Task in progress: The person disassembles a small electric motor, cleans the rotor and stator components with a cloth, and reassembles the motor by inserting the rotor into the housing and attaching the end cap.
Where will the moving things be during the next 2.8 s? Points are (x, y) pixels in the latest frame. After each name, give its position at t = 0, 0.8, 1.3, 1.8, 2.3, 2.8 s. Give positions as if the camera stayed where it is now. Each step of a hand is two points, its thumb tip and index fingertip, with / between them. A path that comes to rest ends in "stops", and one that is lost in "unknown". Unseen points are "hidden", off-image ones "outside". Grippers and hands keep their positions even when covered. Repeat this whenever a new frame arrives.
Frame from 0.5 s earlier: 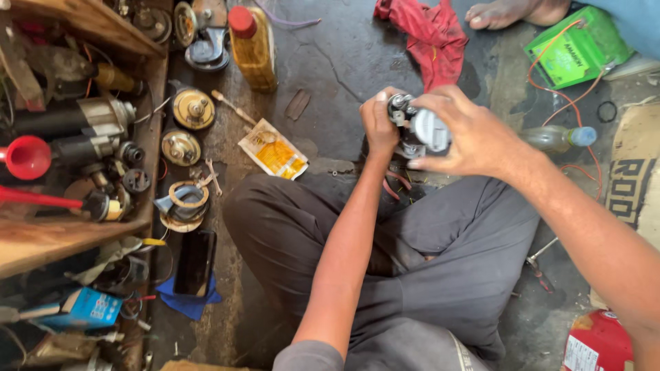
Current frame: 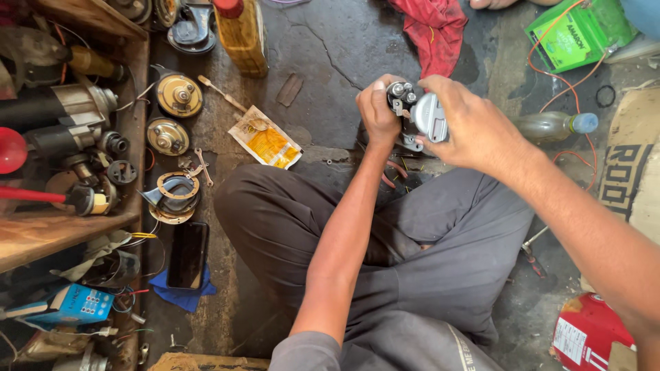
black and silver starter motor: (421, 116) (438, 69) (373, 61) (403, 77) (402, 86) (438, 104)
red-handled pliers: (392, 172) (423, 193) (445, 209) (491, 210) (439, 191) hidden
left hand: (378, 69)/(403, 75) outside outside outside (363, 16)/(387, 4) (403, 29)/(426, 30)
right hand: (419, 141)/(426, 80) (378, 162)/(382, 142) (429, 216)/(430, 206) (462, 200)/(464, 189) (412, 173)/(415, 162) (402, 179)/(396, 161)

